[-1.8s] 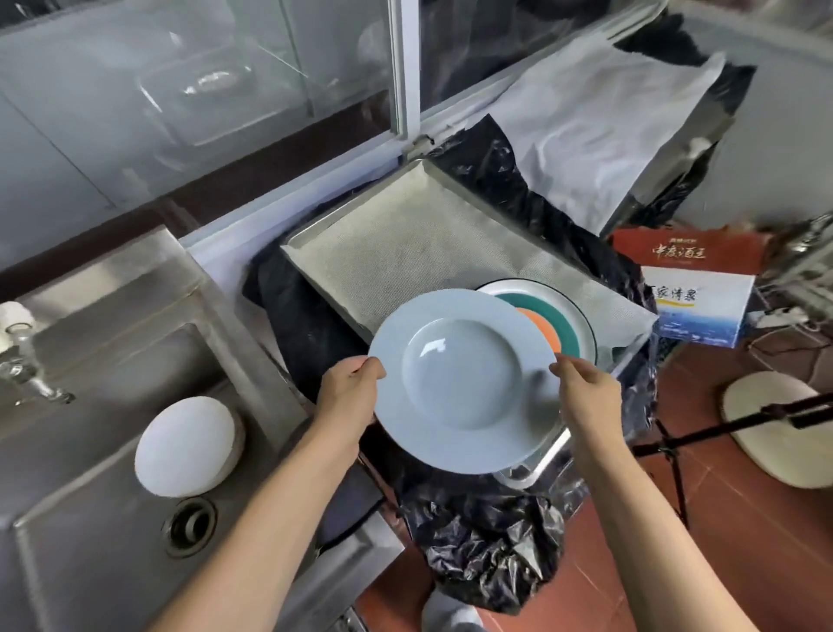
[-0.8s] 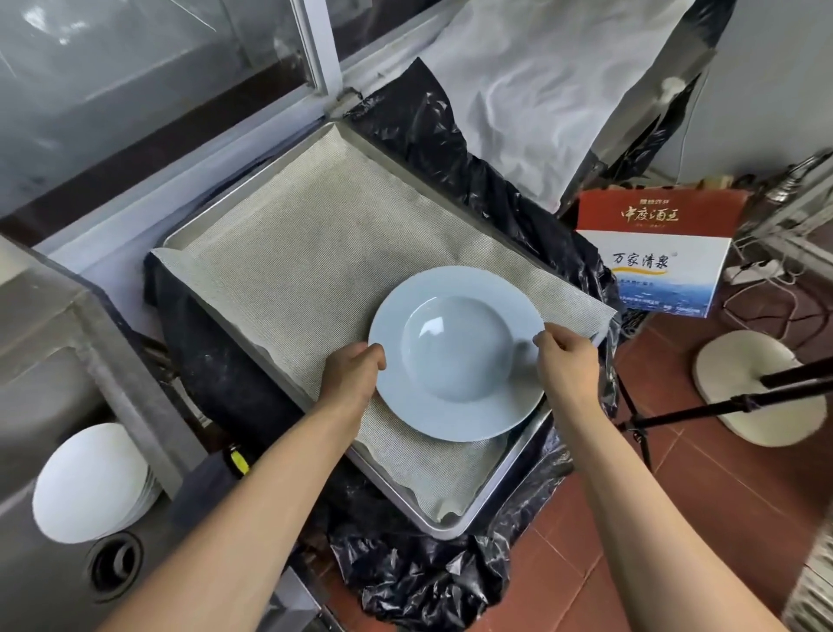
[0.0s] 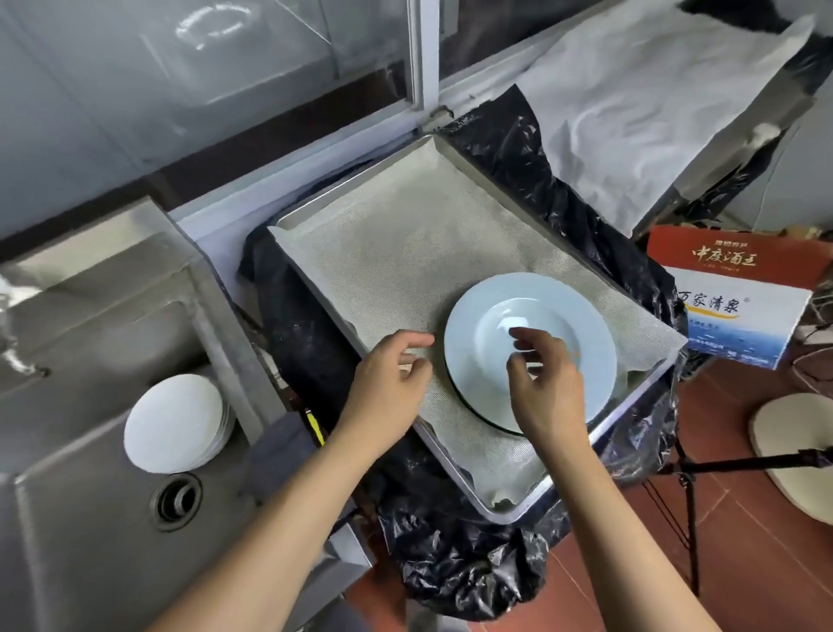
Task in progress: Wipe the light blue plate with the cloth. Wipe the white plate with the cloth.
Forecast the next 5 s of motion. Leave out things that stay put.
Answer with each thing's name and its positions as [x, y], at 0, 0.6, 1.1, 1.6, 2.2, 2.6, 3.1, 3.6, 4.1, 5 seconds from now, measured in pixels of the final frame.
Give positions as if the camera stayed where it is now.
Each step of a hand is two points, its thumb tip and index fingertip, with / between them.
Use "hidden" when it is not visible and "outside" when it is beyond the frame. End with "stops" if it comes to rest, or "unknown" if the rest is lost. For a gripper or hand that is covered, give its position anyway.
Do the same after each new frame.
white plate: [173, 422] [173, 422] [173, 422] [173, 422] [173, 422] [172, 425] [165, 434] [115, 512] [88, 560] [69, 564]
left hand: [422, 358]/[438, 339] [209, 453]/[225, 420] outside outside [101, 487]/[100, 464] [132, 458]/[122, 437] [122, 475]/[116, 450] [63, 570]/[46, 540] [20, 614]/[24, 587] outside
right hand: [520, 357]/[513, 333] [295, 397]/[275, 375] [58, 505]/[32, 490] [66, 517]/[53, 501] [191, 426]/[188, 413] [213, 406]/[216, 393] [214, 410]/[213, 402] [165, 470]/[167, 458] [145, 503]/[140, 513] [128, 578]/[148, 548]

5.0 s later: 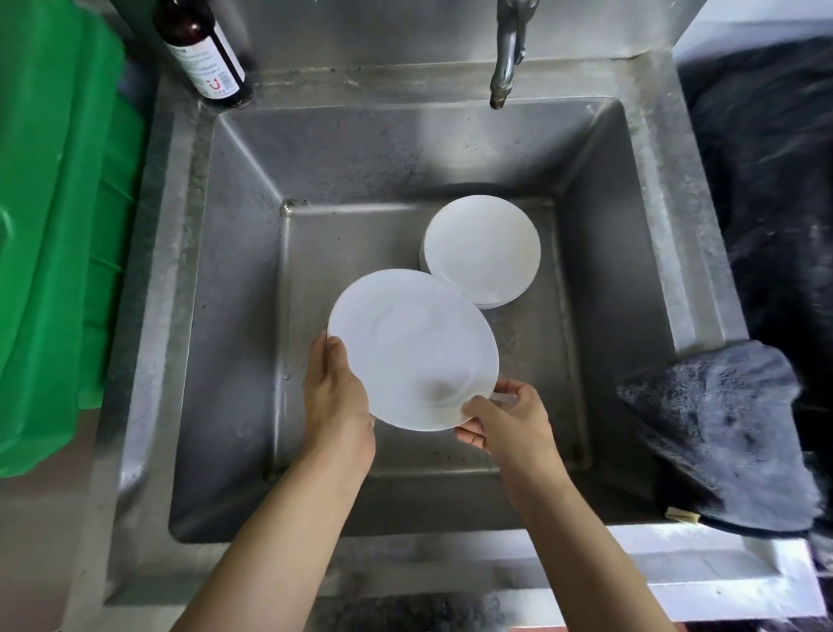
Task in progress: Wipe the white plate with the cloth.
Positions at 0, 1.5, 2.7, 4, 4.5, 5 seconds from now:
white plate: [414, 349] [570, 344] [758, 256] hidden [618, 60] hidden
gray cloth with yellow stripe: [729, 437] [732, 368] [634, 183] [691, 153] outside [531, 82]
left hand: [333, 342]/[340, 323] [442, 238]/[483, 229] unknown
right hand: [470, 406]/[490, 384] outside [674, 246]/outside outside unknown

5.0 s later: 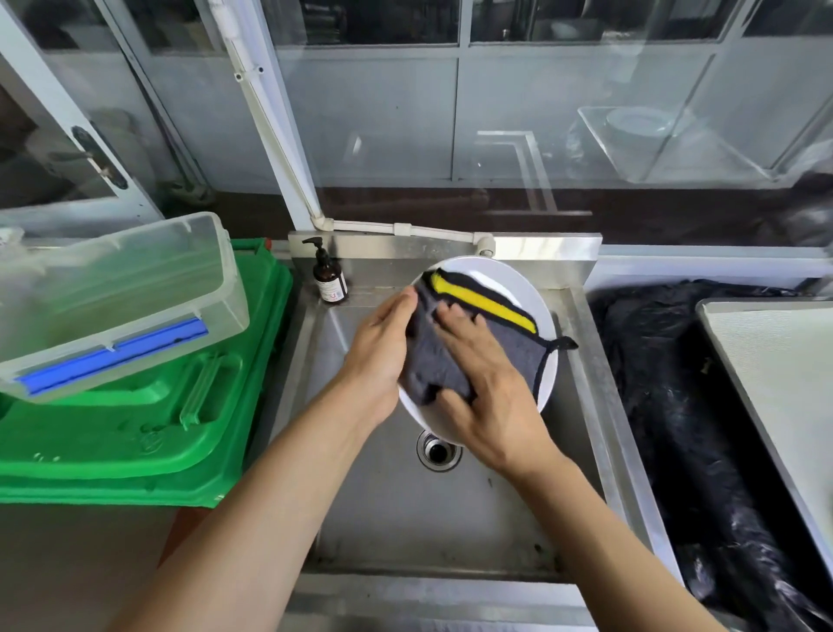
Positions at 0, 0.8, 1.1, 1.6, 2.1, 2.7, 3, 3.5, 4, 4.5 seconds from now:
white plate: [476, 349] [461, 362] [448, 337] [450, 324] [444, 333] [469, 351] [476, 347] [487, 374] [480, 354] [468, 336]
gray cloth with yellow stripe: [474, 341] [481, 322] [521, 311] [452, 407] [472, 392] [549, 405] [542, 414] [527, 325] [483, 338] [472, 394]
left hand: [414, 293]/[434, 297] [396, 300]/[417, 296] [376, 278]/[398, 289] [373, 275]/[394, 282] [388, 288]/[399, 302] [385, 322]/[397, 328] [400, 310]/[430, 317] [452, 326]/[470, 323] [450, 314]/[466, 311] [407, 293]/[427, 312]
right hand: [440, 381]/[434, 317] [442, 352]/[439, 288] [491, 343]/[487, 288] [426, 444]/[422, 388] [470, 408]/[455, 371] [551, 365]/[537, 360] [551, 365]/[532, 361] [515, 321]/[515, 290] [450, 352]/[462, 297] [452, 435]/[450, 383]

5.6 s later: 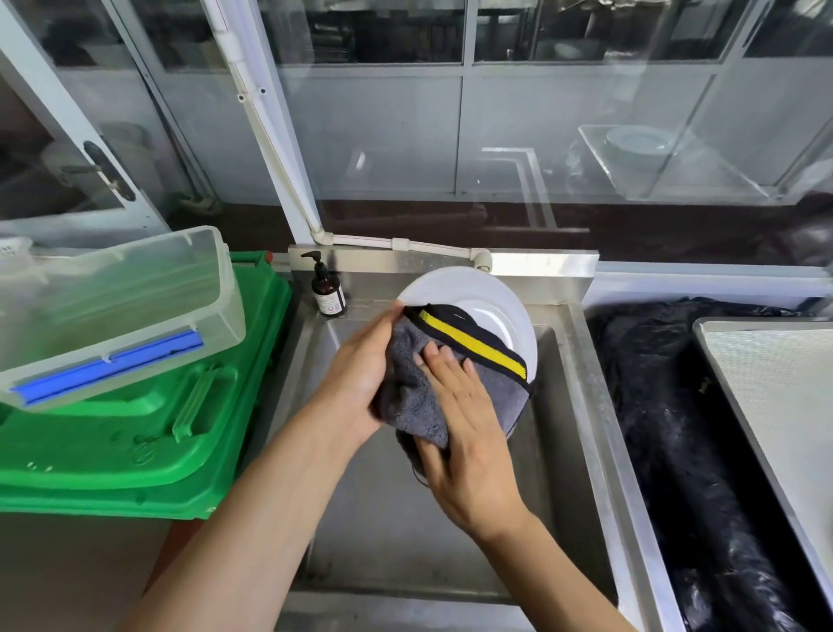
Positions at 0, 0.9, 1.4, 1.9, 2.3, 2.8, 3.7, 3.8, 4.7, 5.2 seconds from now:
white plate: [463, 345] [474, 377] [468, 392] [455, 343] [469, 353] [476, 388] [427, 316] [426, 329] [502, 428] [526, 439]
gray cloth with yellow stripe: [449, 378] [482, 344] [475, 337] [473, 379] [475, 354] [486, 333] [435, 427] [480, 443] [592, 515] [613, 509]
left hand: [406, 308]/[426, 316] [427, 327]/[443, 327] [416, 332]/[432, 331] [387, 300]/[412, 311] [411, 316]/[437, 323] [415, 326]/[433, 325] [365, 289]/[377, 287] [371, 295]/[379, 292] [463, 380]/[461, 378] [485, 390]/[492, 390]
right hand: [415, 418]/[425, 352] [448, 344]/[454, 289] [459, 324]/[452, 290] [444, 405]/[466, 352] [448, 348]/[467, 298] [462, 312]/[462, 278] [450, 441]/[454, 394] [494, 437]/[499, 405] [620, 552]/[622, 516] [612, 530]/[666, 513]

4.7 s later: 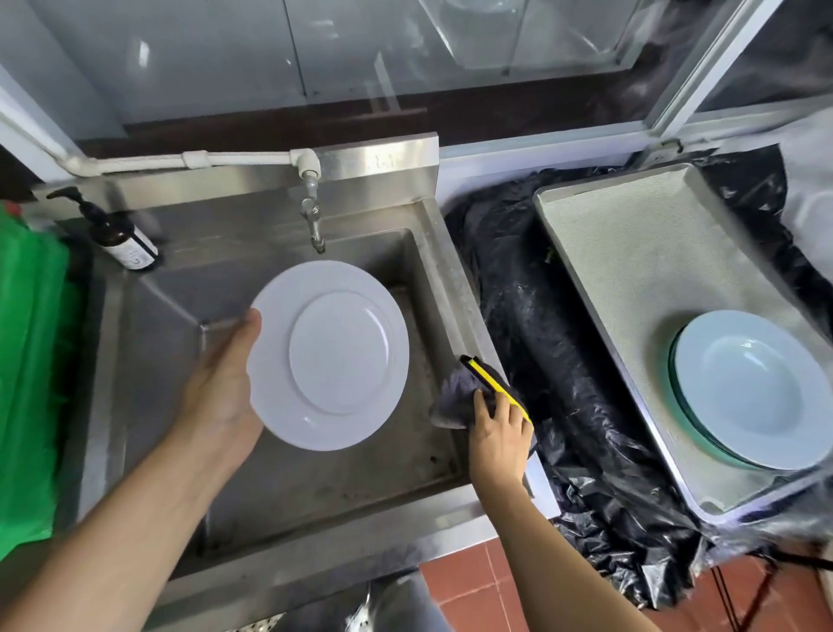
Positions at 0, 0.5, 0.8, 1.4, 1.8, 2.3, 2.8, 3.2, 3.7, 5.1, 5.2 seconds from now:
white plate: [328, 354] [355, 359] [364, 347] [365, 363] [346, 359] [363, 352] [465, 331] [587, 310] [668, 272] [661, 254] [661, 254]
gray cloth with yellow stripe: [475, 397] [491, 387] [486, 389] [486, 430] stops
left hand: [258, 314]/[271, 311] [292, 318]/[308, 316] [334, 315]/[354, 335] [403, 424]/[406, 393] [277, 355]/[272, 320] [284, 329]/[286, 299] [399, 287]/[404, 272] [546, 270]/[537, 260] [625, 247]/[635, 238] [646, 251]/[660, 239] [646, 249]/[666, 236]
right hand: [487, 427]/[487, 395] [479, 411]/[522, 381] [469, 362]/[474, 357] [434, 345]/[424, 366] [420, 348]/[407, 359] [452, 345]/[450, 342] [560, 332]/[540, 334] [680, 305]/[647, 313] [741, 273]/[719, 288] [707, 250]/[696, 236] [704, 248]/[692, 235]

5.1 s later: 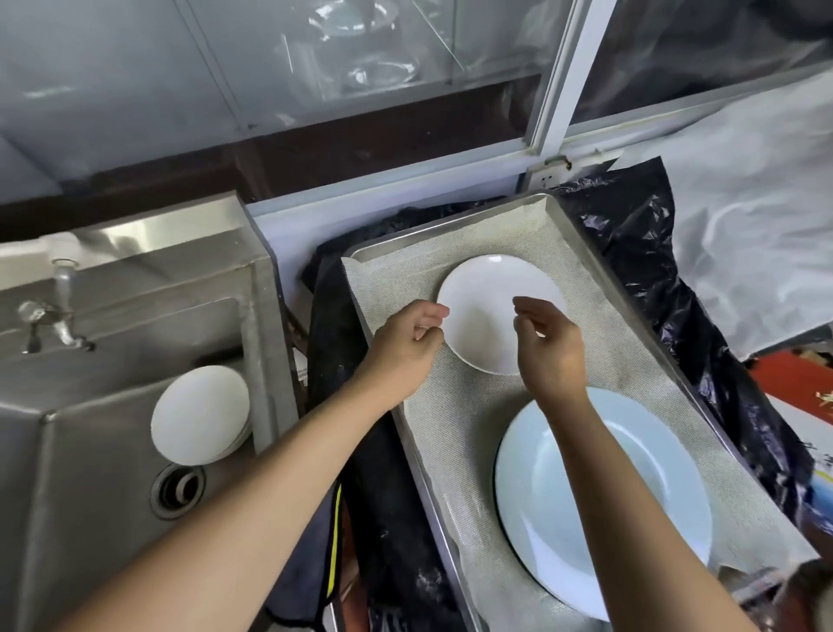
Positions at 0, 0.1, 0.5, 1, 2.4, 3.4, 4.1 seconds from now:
white plate: [200, 414] [200, 414] [200, 414] [200, 414] [200, 414] [196, 418] [112, 505]
left hand: [438, 332]/[453, 316] [426, 334]/[442, 319] [335, 361]/[353, 347] [141, 403]/[153, 389] [116, 463]/[123, 446] [140, 445]/[141, 424] [41, 551]/[41, 527]
right hand: [525, 321]/[515, 301] [511, 322]/[500, 305] [420, 339]/[404, 324] [254, 370]/[236, 359] [224, 422]/[223, 411] [240, 416]/[244, 405] [152, 476]/[161, 460]

